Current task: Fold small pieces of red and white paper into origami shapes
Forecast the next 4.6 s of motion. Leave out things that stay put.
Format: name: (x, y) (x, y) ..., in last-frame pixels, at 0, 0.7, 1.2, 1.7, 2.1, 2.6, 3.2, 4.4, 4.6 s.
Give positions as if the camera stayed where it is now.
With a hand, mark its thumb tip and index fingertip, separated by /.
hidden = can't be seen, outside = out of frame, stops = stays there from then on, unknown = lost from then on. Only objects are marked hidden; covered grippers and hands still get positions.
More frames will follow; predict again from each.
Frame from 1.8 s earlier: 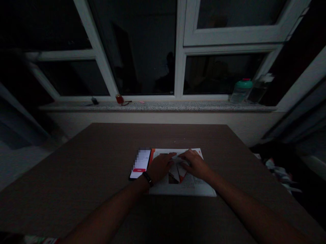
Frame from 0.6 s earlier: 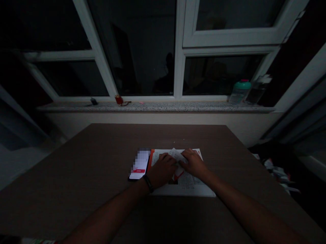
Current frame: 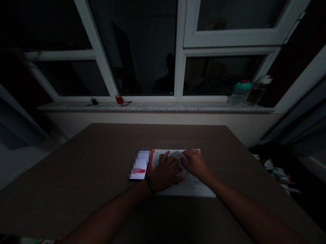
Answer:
left hand: (183, 180)/(182, 172) (185, 184)/(185, 173) (186, 185)/(185, 173) (185, 186)/(186, 174) (185, 188)/(186, 174) (182, 181)/(183, 172) (180, 181)/(181, 171) stops

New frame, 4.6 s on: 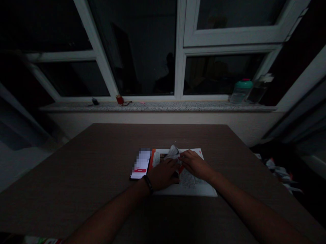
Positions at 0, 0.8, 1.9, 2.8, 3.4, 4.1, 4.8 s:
left hand: (180, 183)/(182, 168) (178, 185)/(179, 173) (178, 185)/(182, 173) (178, 187)/(182, 173) (177, 189)/(182, 174) (176, 190)/(182, 174) (179, 188)/(183, 170)
right hand: (184, 164)/(177, 160) (183, 164)/(176, 159) (184, 163)/(178, 160) (182, 162)/(179, 160) (181, 163)/(178, 160) (182, 167)/(178, 160) (182, 174)/(177, 159)

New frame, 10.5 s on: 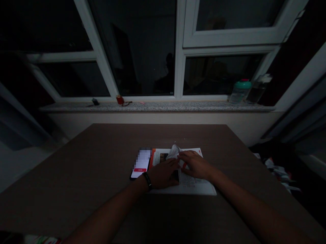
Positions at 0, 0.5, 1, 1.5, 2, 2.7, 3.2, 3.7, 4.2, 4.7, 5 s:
red and white folded origami paper: (176, 157) (176, 157) (177, 158) (176, 158) (174, 163) (171, 165) (170, 164) (169, 165) (169, 164) (170, 164) (173, 160)
left hand: (178, 186)/(181, 169) (178, 183)/(182, 170) (179, 182)/(184, 169) (176, 171)/(176, 168) (170, 163)/(165, 161) (167, 160)/(162, 160) (167, 161)/(162, 160) (166, 159)/(162, 159) (166, 159)/(162, 158) (166, 157)/(162, 158) (168, 160)/(165, 158)
right hand: (183, 170)/(177, 157) (183, 164)/(178, 160) (184, 163)/(179, 161) (184, 165)/(178, 163) (180, 168)/(178, 168) (178, 171)/(176, 170) (178, 171)/(176, 171) (178, 172)/(173, 167) (178, 173)/(173, 169) (177, 172)/(174, 169) (180, 168)/(177, 165)

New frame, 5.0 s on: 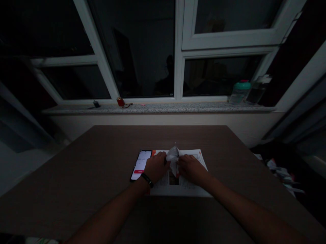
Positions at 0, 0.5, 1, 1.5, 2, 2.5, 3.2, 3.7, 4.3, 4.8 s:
red and white folded origami paper: (174, 162) (176, 160) stops
left hand: (169, 162)/(165, 160) (173, 166)/(173, 161) (177, 173)/(178, 163) (181, 175)/(180, 166) (180, 177)/(180, 169) (179, 182)/(182, 166) (179, 183)/(182, 168) (180, 183)/(183, 171) (179, 188)/(184, 176) (179, 187)/(182, 172)
right hand: (180, 169)/(177, 166) (181, 169)/(178, 166) (182, 167)/(176, 162) (183, 166)/(176, 160) stops

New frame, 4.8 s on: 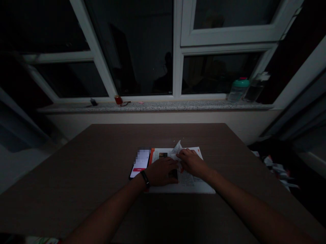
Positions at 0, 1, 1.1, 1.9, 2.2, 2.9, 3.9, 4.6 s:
left hand: (178, 184)/(180, 170) (178, 180)/(179, 171) (178, 178)/(180, 171) (173, 167)/(173, 157) (172, 166)/(173, 157) (173, 167)/(174, 160) (177, 172)/(180, 169) (175, 170)/(177, 162)
right hand: (182, 162)/(176, 157) (182, 162)/(176, 157) (182, 162)/(176, 157) (181, 162)/(176, 156) (182, 162)/(175, 157) (182, 162)/(175, 157) (182, 162)/(176, 157) (180, 169)/(175, 157)

